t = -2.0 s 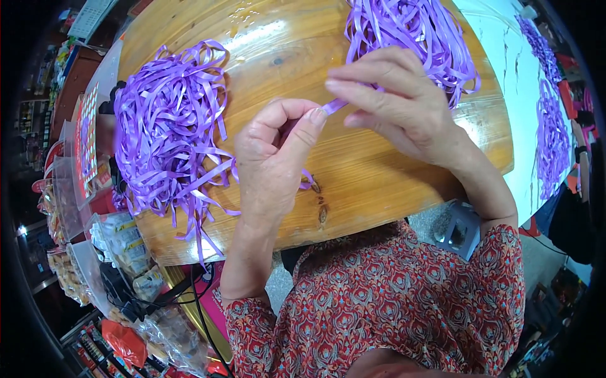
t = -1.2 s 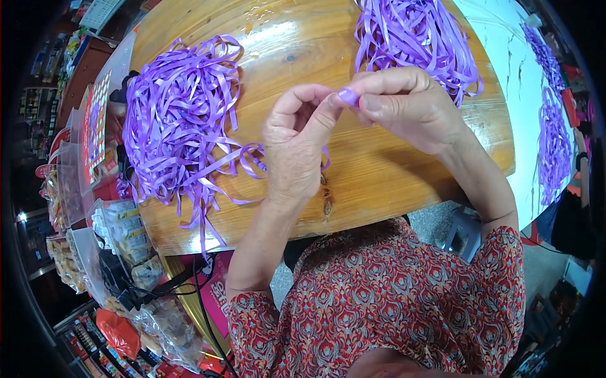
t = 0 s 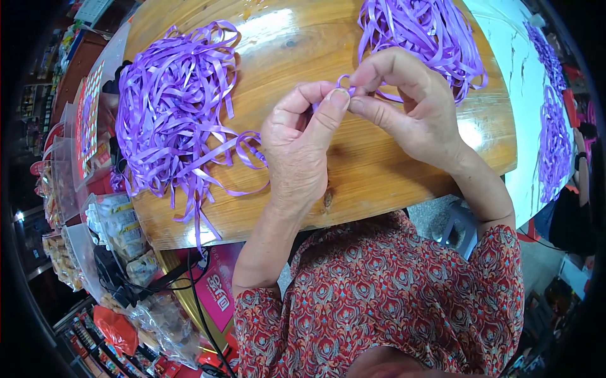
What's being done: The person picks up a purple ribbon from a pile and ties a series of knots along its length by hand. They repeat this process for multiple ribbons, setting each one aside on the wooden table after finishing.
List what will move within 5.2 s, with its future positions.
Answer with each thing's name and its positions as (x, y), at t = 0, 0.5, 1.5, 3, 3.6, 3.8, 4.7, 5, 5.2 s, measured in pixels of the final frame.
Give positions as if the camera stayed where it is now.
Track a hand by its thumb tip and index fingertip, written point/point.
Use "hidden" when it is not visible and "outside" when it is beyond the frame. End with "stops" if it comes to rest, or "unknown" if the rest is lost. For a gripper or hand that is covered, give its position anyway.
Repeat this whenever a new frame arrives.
purple satin ribbon: (347, 87) (351, 96) (327, 100) (312, 96) (322, 101) (327, 99) (299, 121) (327, 101) (327, 97)
left hand: (340, 99)/(339, 91) (340, 110)/(345, 96) (323, 98)/(320, 90) (303, 104)/(304, 93) (321, 111)/(317, 105) (328, 112)/(323, 99) (324, 112)/(326, 99) (313, 109)/(312, 103) (302, 110)/(300, 101)
right hand: (356, 104)/(350, 76) (364, 108)/(340, 81) (349, 102)/(330, 86) (332, 102)/(325, 85) (343, 108)/(343, 101) (344, 102)/(346, 95) (354, 119)/(331, 92) (360, 102)/(352, 83) (359, 98)/(350, 77)

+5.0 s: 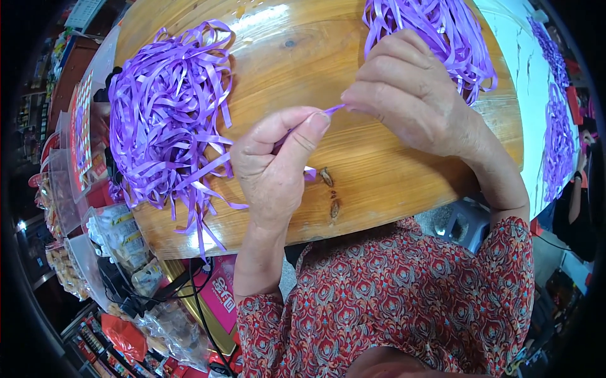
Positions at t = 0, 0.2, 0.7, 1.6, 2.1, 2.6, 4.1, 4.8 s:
purple satin ribbon: (333, 110) (334, 106) (342, 113) (337, 62) (419, 116) (331, 136) (329, 169) (297, 176)
left hand: (319, 120)/(317, 112) (307, 121)/(304, 111) (315, 127)/(312, 114) (264, 147)/(261, 134) (296, 188)/(296, 179) (210, 207)/(202, 199) (149, 199)/(168, 182) (308, 181)/(293, 168)
right hand: (368, 110)/(361, 91) (368, 106)/(359, 84) (362, 124)/(345, 87) outside (320, 189)/(283, 173) (475, 86)/(472, 71) (529, 64)/(526, 35) (337, 167)/(318, 152)

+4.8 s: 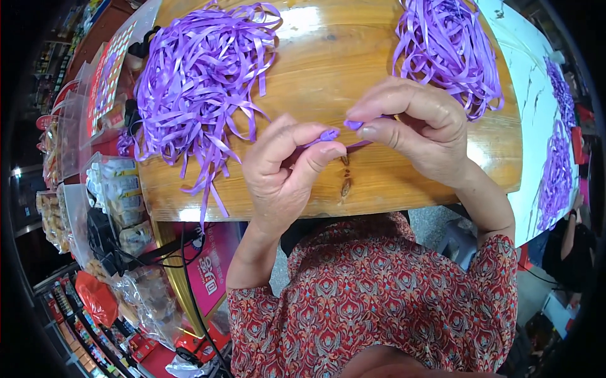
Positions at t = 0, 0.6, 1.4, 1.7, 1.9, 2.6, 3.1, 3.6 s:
purple satin ribbon: (330, 135) (345, 141) (347, 143) (348, 145) (353, 143) (358, 152) (358, 136) (357, 140)
left hand: (337, 145)/(326, 130) (348, 155)/(343, 134) (352, 153)/(341, 137) (353, 153)/(341, 137) (357, 150)/(346, 138) (371, 164)/(363, 149) (350, 144)/(355, 149) (350, 143)/(359, 150)
right hand: (368, 133)/(355, 114) (360, 141)/(349, 126) (361, 149)/(354, 131) (360, 154)/(354, 134) (361, 153)/(356, 133) (360, 162)/(359, 139) (362, 155)/(348, 119) (373, 148)/(359, 118)

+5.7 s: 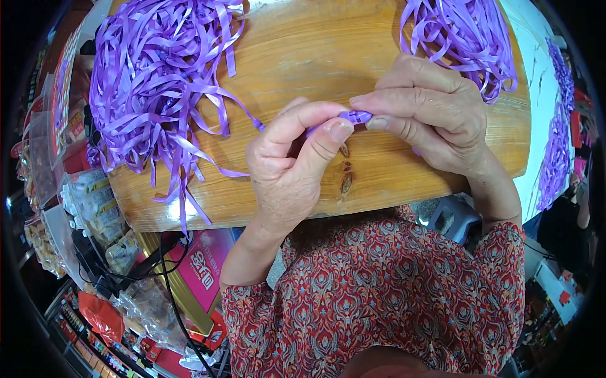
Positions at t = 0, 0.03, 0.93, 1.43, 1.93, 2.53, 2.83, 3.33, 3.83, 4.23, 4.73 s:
purple satin ribbon: (356, 117) (356, 117) (360, 123) (362, 126) (362, 131) (363, 142) (362, 129) (367, 131) (359, 123) (361, 122) (361, 130)
left hand: (345, 127)/(344, 113) (345, 127)/(343, 113) (351, 134)/(346, 119) (356, 139)/(347, 123) unknown
right hand: (376, 126)/(362, 102) (376, 126)/(362, 102) (379, 131)/(365, 106) (377, 134)/(365, 109) (383, 139)/(370, 115) (383, 150)/(369, 125) (377, 143)/(360, 99) (382, 140)/(368, 98) (381, 139)/(366, 107) (378, 130)/(374, 106) (374, 136)/(367, 109)

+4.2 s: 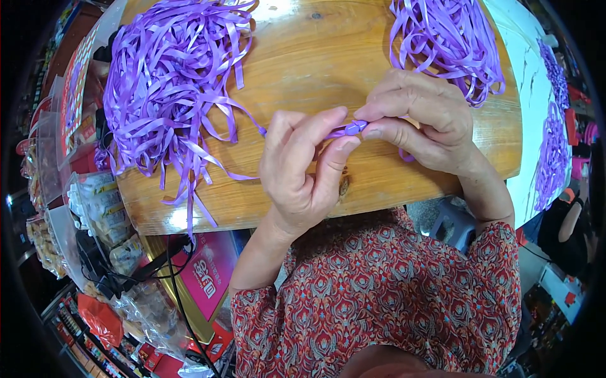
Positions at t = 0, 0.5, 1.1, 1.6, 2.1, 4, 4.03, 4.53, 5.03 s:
purple satin ribbon: (354, 128) (354, 135) (361, 143) (369, 152) (361, 134) hidden hidden hidden hidden
purple satin ribbon: hidden hidden hidden hidden hidden hidden hidden (189, 13) outside
left hand: (349, 136)/(341, 113) (353, 144)/(341, 129) (360, 149)/(351, 132) (370, 160)/(359, 150) (367, 148)/(354, 131) (352, 140)/(349, 124) (352, 141)/(347, 124) (375, 156)/(366, 134) (354, 139)/(327, 107)
right hand: (369, 134)/(364, 113) (366, 140)/(358, 115) (374, 151)/(372, 129) (379, 156)/(378, 148) (383, 145)/(372, 129) (395, 5)/outside (368, 12)/(360, 0) (189, 12)/(186, 3) unknown

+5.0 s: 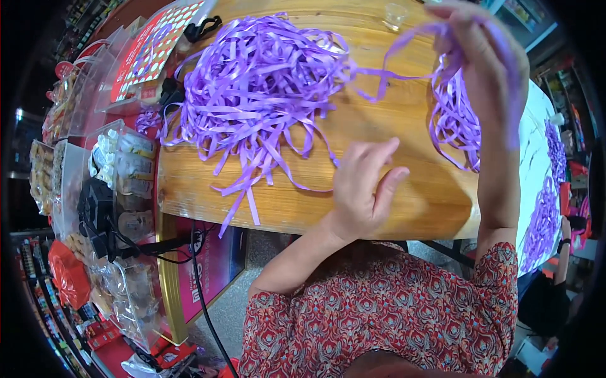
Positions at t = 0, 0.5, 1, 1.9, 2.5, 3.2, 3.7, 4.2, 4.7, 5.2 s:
purple satin ribbon: (407, 38) (459, 132) (443, 110) (426, 146) (411, 157) (407, 123) (414, 134) (389, 138) (427, 136) (408, 128)
left hand: (407, 173)/(400, 148) (417, 136)/(413, 100) (347, 137)/(346, 121) (413, 128)/(415, 119) (395, 128)/(396, 133) (397, 123)/(394, 119) (407, 132)/(406, 128) (407, 140)/(405, 136) (409, 135)/(410, 126) (398, 137)/(400, 131)
right hand: (465, 19)/(448, 10) (574, 114)/(535, 87) (546, 107)/(528, 89) (439, 140)/(442, 131) (438, 143)/(444, 127) (454, 127)/(453, 115) (427, 150)/(430, 134) (425, 152)/(425, 145) (444, 154)/(436, 138) (419, 148)/(419, 131)

